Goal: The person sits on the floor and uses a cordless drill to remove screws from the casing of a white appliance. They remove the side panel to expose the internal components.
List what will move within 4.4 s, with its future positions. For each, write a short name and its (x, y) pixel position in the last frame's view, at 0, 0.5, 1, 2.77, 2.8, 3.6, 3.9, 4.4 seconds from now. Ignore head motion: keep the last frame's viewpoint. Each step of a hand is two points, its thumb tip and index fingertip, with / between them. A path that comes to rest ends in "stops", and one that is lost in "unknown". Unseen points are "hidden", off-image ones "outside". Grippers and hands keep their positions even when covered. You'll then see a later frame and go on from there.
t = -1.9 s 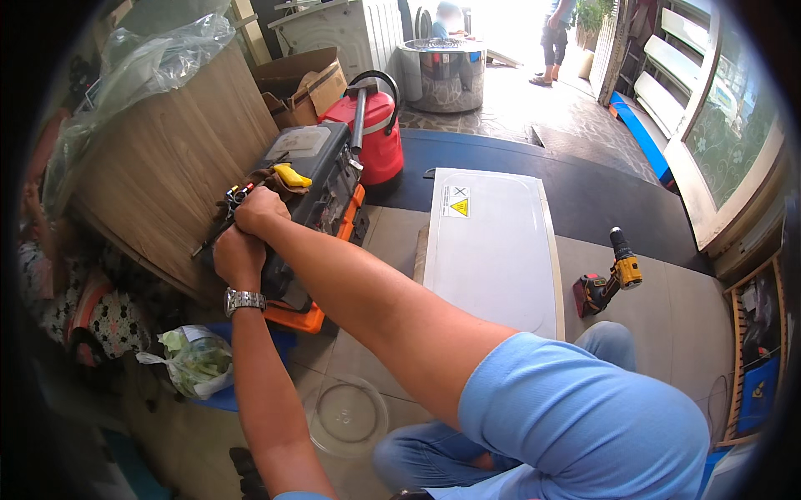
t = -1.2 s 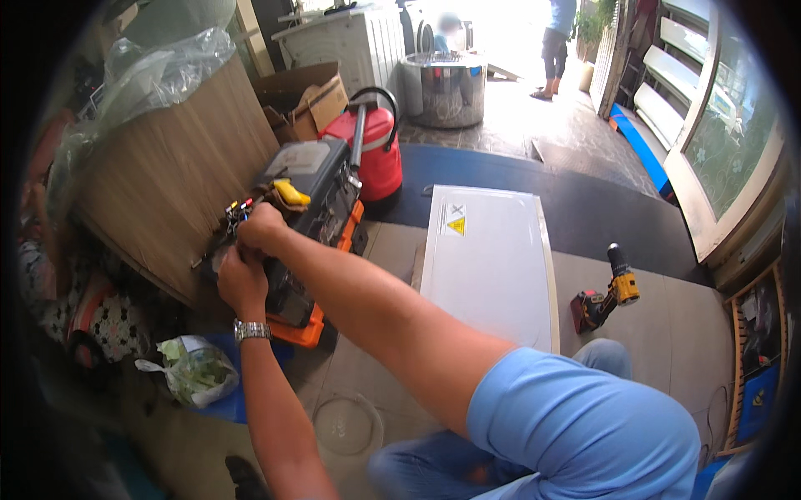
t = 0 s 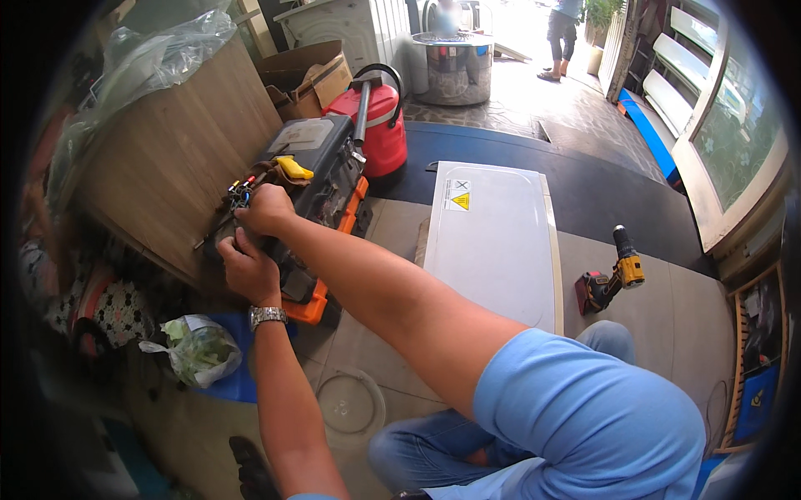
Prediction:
yellow and black cordless drill: (622, 272) (622, 272) (622, 272) (622, 267) (626, 266) (675, 289) (686, 290) (683, 308)
left hand: (241, 229)/(239, 240) (241, 231)/(239, 242) (338, 384)/(342, 393) (360, 395)/(357, 398) (364, 386)/(362, 389) (607, 191)/(623, 203) (610, 195)/(622, 202) (587, 222)/(598, 228)
right hand: (242, 216)/(257, 212) (391, 152)/(391, 123) (685, 69)/(685, 72) (599, 273)/(603, 270) (600, 272)/(604, 267) (626, 307)/(629, 289) (630, 305)/(631, 282) (623, 335)/(622, 302)

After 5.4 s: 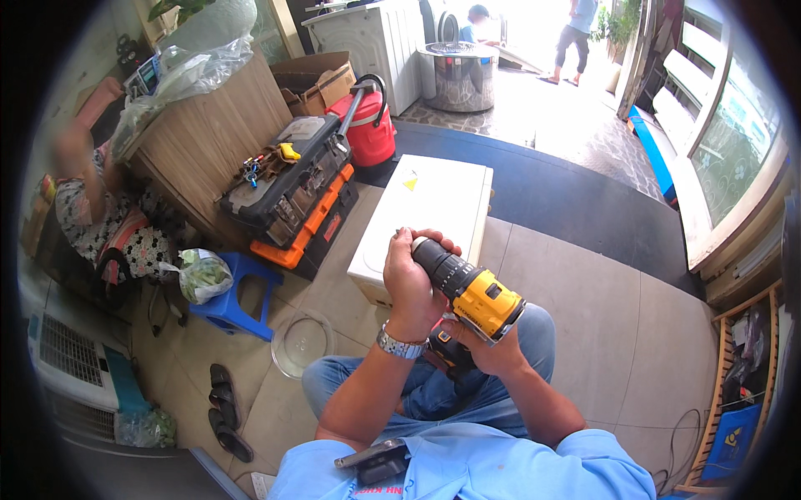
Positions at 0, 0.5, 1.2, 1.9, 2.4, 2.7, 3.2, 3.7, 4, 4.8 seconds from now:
yellow and black cordless drill: (478, 302) (461, 327) (455, 441) (520, 383) (514, 335) (533, 319) (573, 332) (586, 342) (590, 349) (575, 315)
white microwave oven: (428, 215) (428, 215) (428, 215) (428, 215) (432, 234) (468, 247) (483, 247) (474, 252) (455, 260) (441, 259)
small screwdriver bit: hidden (386, 265) (408, 301) (430, 335) (450, 287) (478, 265) (540, 270) (554, 282) (562, 285) (548, 245)
left hand: (406, 230)/(423, 235) (414, 256)/(395, 240) (405, 464)/(411, 446) (404, 310)/(402, 279) (385, 274)/(360, 261) (466, 336)/(457, 318) (419, 185)/(406, 180) (404, 198)/(392, 208) (370, 223)/(358, 236) (349, 244)/(344, 254)
right hand: (445, 330)/(454, 302) (433, 355)/(438, 327) (467, 457)/(442, 427) (489, 414)/(498, 379) (490, 360)/(495, 333) (515, 340)/(512, 314) (562, 346)/(555, 326) (566, 358)/(563, 336) (573, 362)/(571, 340) (562, 319)/(556, 302)

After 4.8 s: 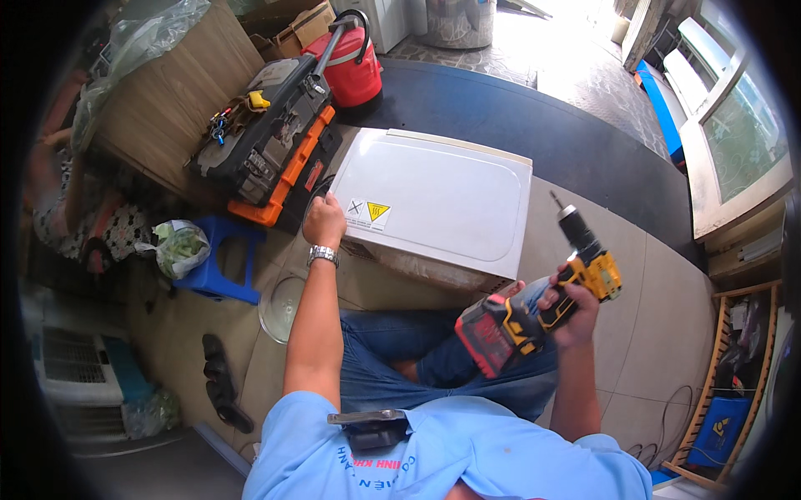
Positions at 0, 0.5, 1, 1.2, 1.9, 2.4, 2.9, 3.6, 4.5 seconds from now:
yellow and black cordless drill: (583, 282) (533, 265) (555, 232) (552, 235) (558, 250) (554, 250) (558, 249) (547, 206) (646, 220)
white microwave oven: (432, 206) (436, 193) (436, 188) (447, 202) (435, 193) (430, 197) (436, 198) (429, 208) (442, 204)
small screwdriver bit: (556, 199) (503, 191) (528, 163) (523, 170) (539, 175) (535, 176) (537, 177) (507, 152) hidden
left hand: (328, 194)/(324, 206) (337, 188)/(331, 201) (395, 139)/(382, 129) (500, 109)/(500, 99) (418, 126)/(402, 136) (376, 137)/(369, 142) (382, 140)/(382, 141) (360, 171)/(360, 173) (404, 252)/(373, 238)
right hand: (568, 287)/(562, 265) (512, 270)/(510, 251) (542, 237)/(536, 222) (537, 245)/(531, 227) (543, 255)/(537, 234) (544, 255)/(536, 235) (546, 253)/(538, 235) (543, 206)/(529, 197) (632, 212)/(634, 213)

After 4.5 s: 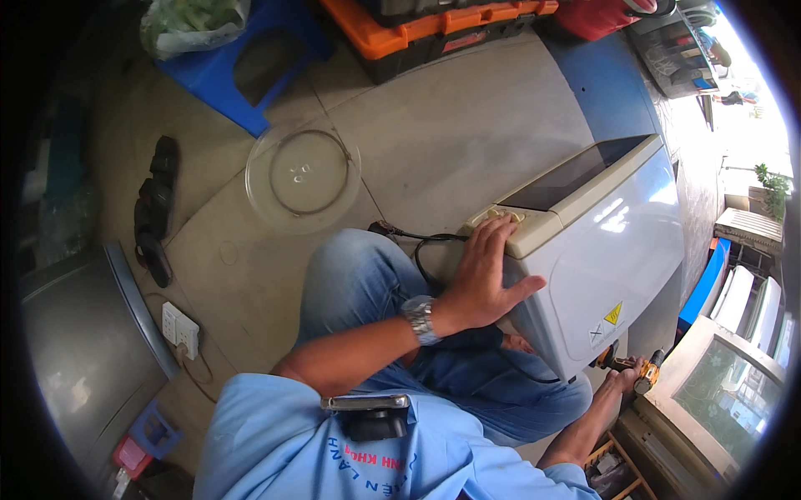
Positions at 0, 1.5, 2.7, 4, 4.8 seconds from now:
yellow and black cordless drill: (643, 372) hidden hidden (624, 381) (624, 383)
left hand: (536, 280)/(511, 218) (512, 193)/(504, 195) (540, 121)/(536, 123) (502, 137)/(501, 97) (488, 153)/(497, 99)

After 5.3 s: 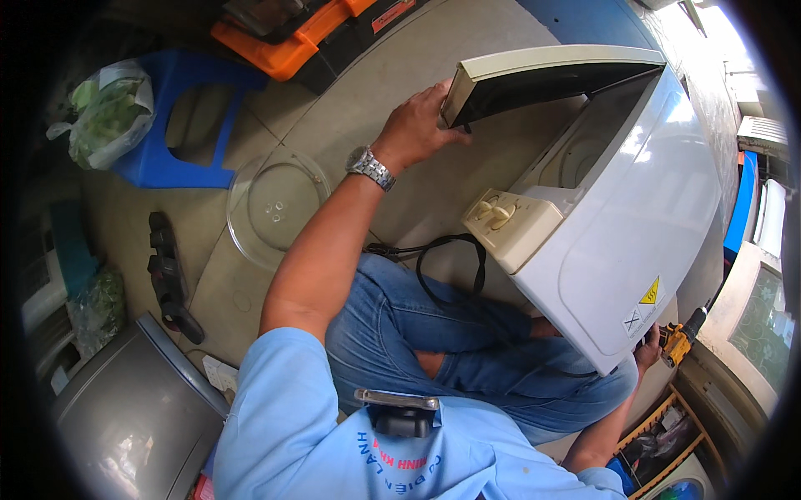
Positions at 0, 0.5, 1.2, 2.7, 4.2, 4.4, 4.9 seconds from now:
left hand: (464, 140)/(453, 81) (466, 141)/(435, 96) (462, 111)/(445, 98) (458, 121)/(452, 102) (452, 105)/(433, 81) (456, 105)/(435, 80) (459, 102)/(431, 80)

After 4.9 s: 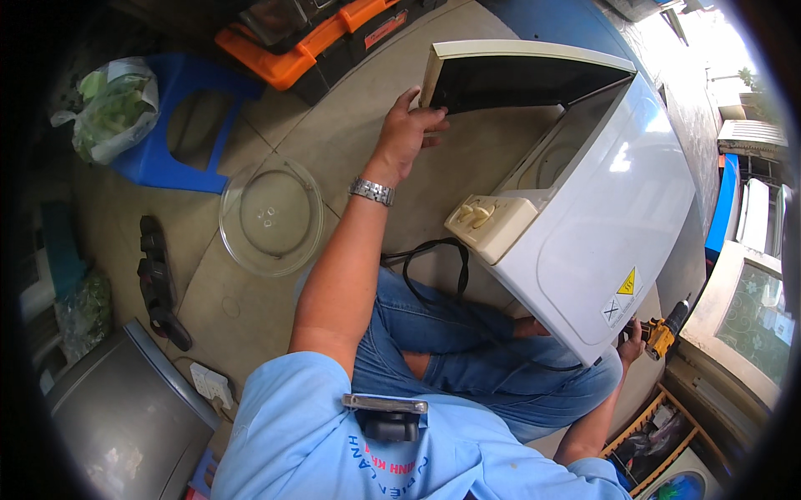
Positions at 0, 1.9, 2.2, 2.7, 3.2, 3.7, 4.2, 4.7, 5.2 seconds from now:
white microwave oven: (588, 220) (587, 221) (589, 221) (587, 223) (580, 209) (587, 203) (584, 205) (579, 209) (611, 215)
small screwdriver bit: (690, 296) (688, 295) (689, 295) (689, 293) hidden hidden hidden hidden (705, 325)
left hand: (441, 114)/(416, 94) (439, 114)/(413, 94) (435, 118)/(407, 97) (440, 118)/(410, 92) (451, 120)/(424, 88) (459, 152)/(431, 111) (468, 177)/(474, 165) (475, 183)/(483, 182) (468, 182)/(480, 171)
right hand: (636, 321)/(632, 318) (637, 319)/(630, 321) (637, 318)/(629, 319) (638, 317)/(627, 314) (626, 308)/(619, 305) (629, 321)/(626, 318) (626, 336)/(626, 332) (624, 343)/(626, 337) (602, 322)/(621, 310)

